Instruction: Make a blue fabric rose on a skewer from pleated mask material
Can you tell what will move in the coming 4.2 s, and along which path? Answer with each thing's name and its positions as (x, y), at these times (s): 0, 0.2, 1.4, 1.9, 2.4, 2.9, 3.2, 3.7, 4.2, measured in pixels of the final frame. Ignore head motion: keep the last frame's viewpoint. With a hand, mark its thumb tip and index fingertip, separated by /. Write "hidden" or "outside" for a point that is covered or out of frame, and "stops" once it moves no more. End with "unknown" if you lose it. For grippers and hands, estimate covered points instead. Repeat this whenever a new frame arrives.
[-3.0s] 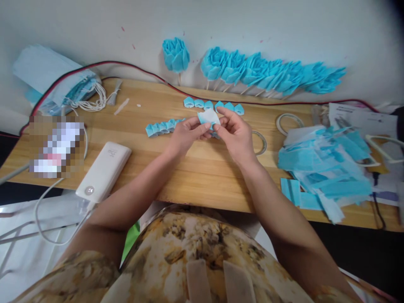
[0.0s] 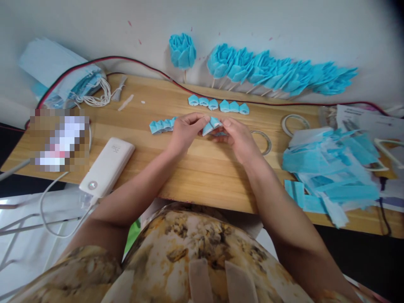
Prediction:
left hand: (210, 117)/(210, 124) (212, 119)/(211, 127) (216, 115)/(211, 127) (212, 118)/(210, 125) (214, 121)/(211, 127) (216, 124)/(215, 128) (217, 121)/(213, 129) (214, 117)/(209, 126) (211, 113)/(207, 121)
right hand: (220, 119)/(214, 126) (214, 124)/(213, 128) (216, 124)/(221, 130) (225, 121)/(222, 115) (225, 119)/(220, 118) (217, 123)/(222, 124) (218, 122)/(221, 123) (220, 122)/(219, 116) (222, 122)/(218, 117)

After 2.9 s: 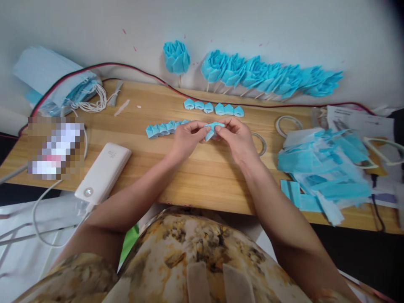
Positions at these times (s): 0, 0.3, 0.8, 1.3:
folded blue and white mask fabric petal: (213, 130) (211, 131) (209, 128) (207, 124)
left hand: (211, 127)/(210, 131) (212, 124)/(209, 132) (209, 121)/(204, 129) (206, 116)/(202, 124)
right hand: (212, 126)/(217, 127) (213, 125)/(216, 126) (214, 125)/(214, 119) (216, 125)/(213, 120)

